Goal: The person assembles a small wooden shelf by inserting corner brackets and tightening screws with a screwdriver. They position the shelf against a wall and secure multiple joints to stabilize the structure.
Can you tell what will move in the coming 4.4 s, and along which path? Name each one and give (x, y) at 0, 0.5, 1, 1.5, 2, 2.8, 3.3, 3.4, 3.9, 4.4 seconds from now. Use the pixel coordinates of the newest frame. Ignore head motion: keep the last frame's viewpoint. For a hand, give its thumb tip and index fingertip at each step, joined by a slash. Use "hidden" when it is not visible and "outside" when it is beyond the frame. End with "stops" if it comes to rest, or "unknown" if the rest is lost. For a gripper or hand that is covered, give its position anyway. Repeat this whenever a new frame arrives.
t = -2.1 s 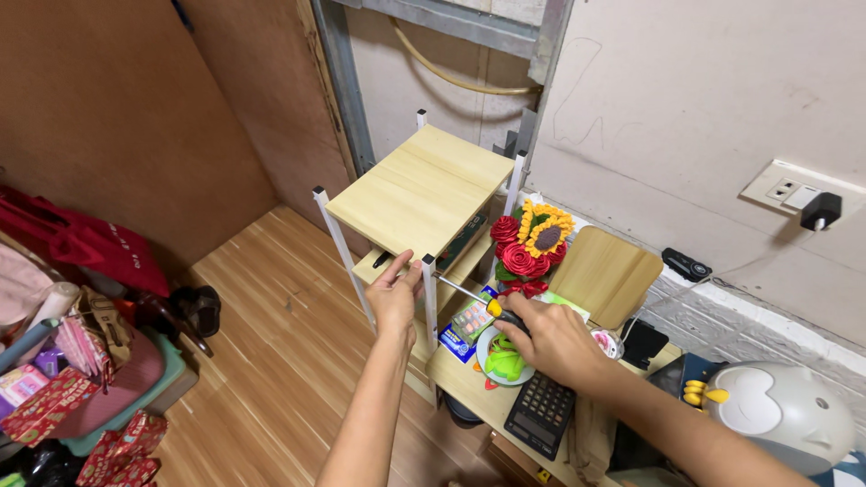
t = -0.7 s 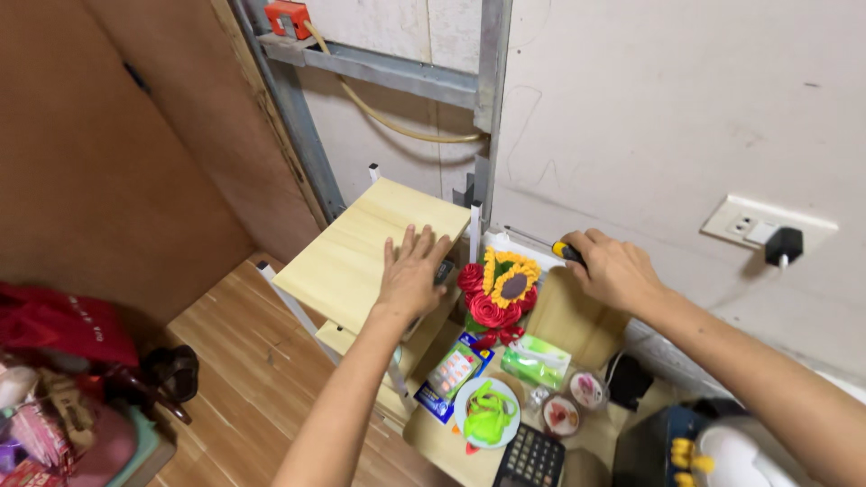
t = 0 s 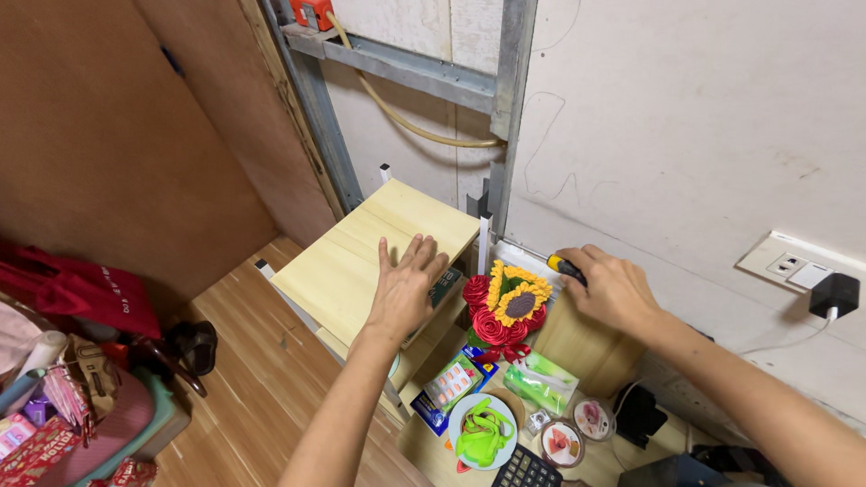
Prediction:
right hand: (565, 279)/(559, 254) (569, 279)/(562, 256) (565, 281)/(563, 260) (561, 282)/(561, 261) (564, 272)/(559, 272) (556, 274)/(563, 278) (560, 268)/(580, 273) (559, 273)/(571, 281) (564, 281)/(581, 272) (565, 277)/(584, 267)

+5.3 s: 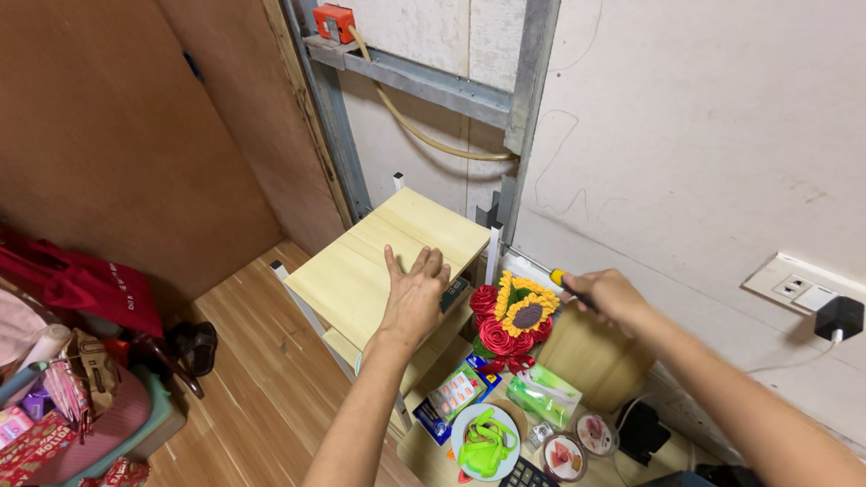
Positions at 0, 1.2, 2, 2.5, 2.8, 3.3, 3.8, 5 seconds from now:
left hand: (430, 298)/(443, 269) (426, 301)/(446, 270) (499, 240)/(495, 237) (497, 248)/(496, 234) stops
right hand: (564, 282)/(571, 284) (569, 292)/(581, 275) (572, 292)/(586, 282) (572, 288)/(582, 286) (570, 282)/(571, 301) (571, 292)/(572, 277) (563, 296)/(571, 275) (565, 282)/(568, 283)

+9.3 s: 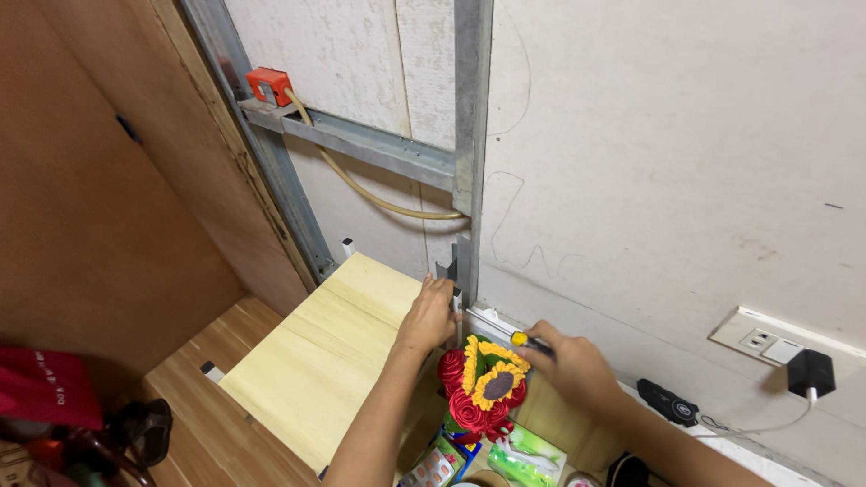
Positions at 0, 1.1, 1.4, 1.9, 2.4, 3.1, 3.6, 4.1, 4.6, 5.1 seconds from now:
black and yellow screwdriver: (518, 338) (515, 334) (517, 330) (519, 327) (518, 331) (542, 346) (527, 336) (238, 438) outside (74, 425)
left hand: (457, 317)/(453, 293) (453, 310)/(454, 288) (455, 310)/(452, 289) (455, 311)/(454, 287) (454, 311)/(452, 288) (462, 305)/(458, 286) (464, 332)/(442, 307) (260, 429)/(296, 419) outside (63, 449)/(76, 426)
right hand: (520, 352)/(527, 340) (525, 348)/(527, 324) (528, 348)/(524, 323) (540, 353)/(520, 320) (520, 345)/(518, 327) (547, 365)/(553, 339) (551, 358)/(543, 331) (270, 473)/(276, 416) (222, 403)/(237, 346) (218, 345)/(253, 318)

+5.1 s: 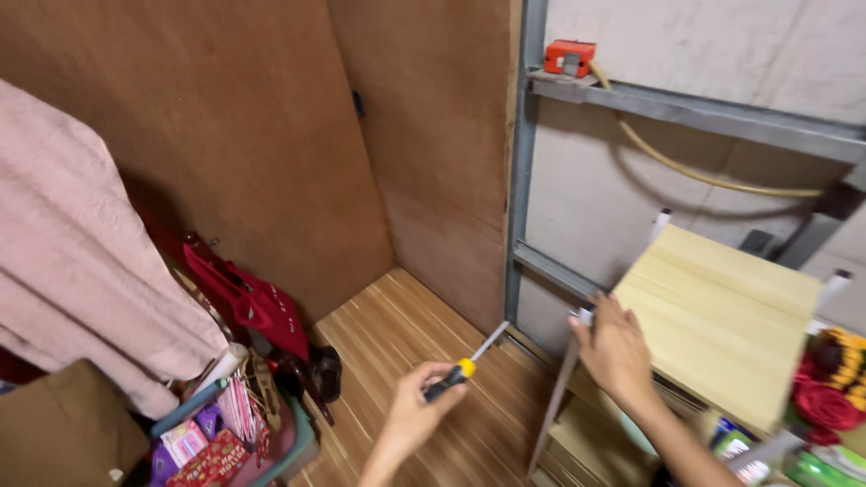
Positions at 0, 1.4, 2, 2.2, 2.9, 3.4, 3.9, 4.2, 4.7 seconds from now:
black and yellow screwdriver: (465, 368) (490, 287) (505, 283) (507, 283) (514, 291) (511, 278) (518, 294) stops
left hand: (466, 389)/(460, 370) (474, 293)/(488, 280) (491, 287)/(505, 274) (492, 286)/(507, 273) (500, 283)/(509, 291) (496, 278)/(511, 270) (509, 283)/(503, 297) (507, 283)/(511, 291) (506, 277)/(517, 291)
right hand: (576, 317)/(603, 295) (584, 321)/(593, 301) (582, 313)/(602, 303) (582, 313)/(605, 299) (576, 313)/(595, 297) (577, 313)/(596, 300) (624, 373)/(627, 371) (606, 352)/(604, 350) (606, 340)/(599, 341)

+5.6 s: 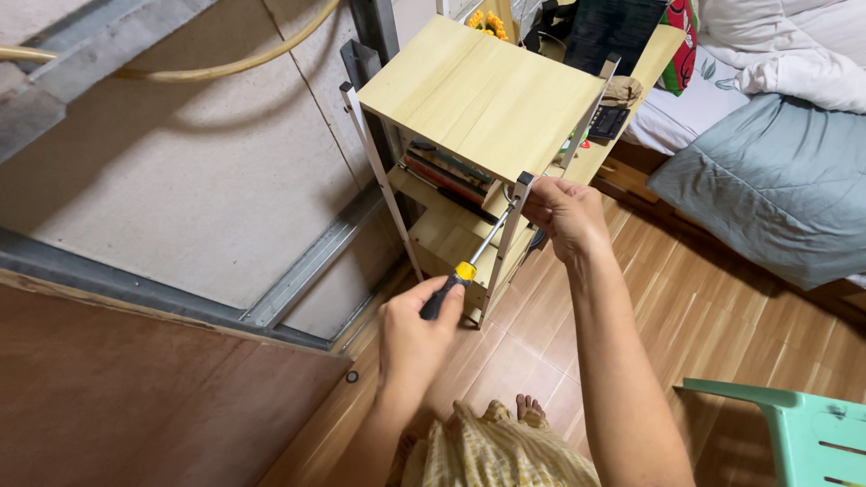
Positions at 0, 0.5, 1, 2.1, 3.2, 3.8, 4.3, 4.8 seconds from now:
left hand: (453, 288)/(450, 278) (446, 280)/(459, 278) (427, 273)/(433, 263) (462, 293)/(453, 272) (449, 278)/(461, 279) (448, 274)/(458, 275) (439, 272)/(441, 263) (466, 290)/(453, 264)

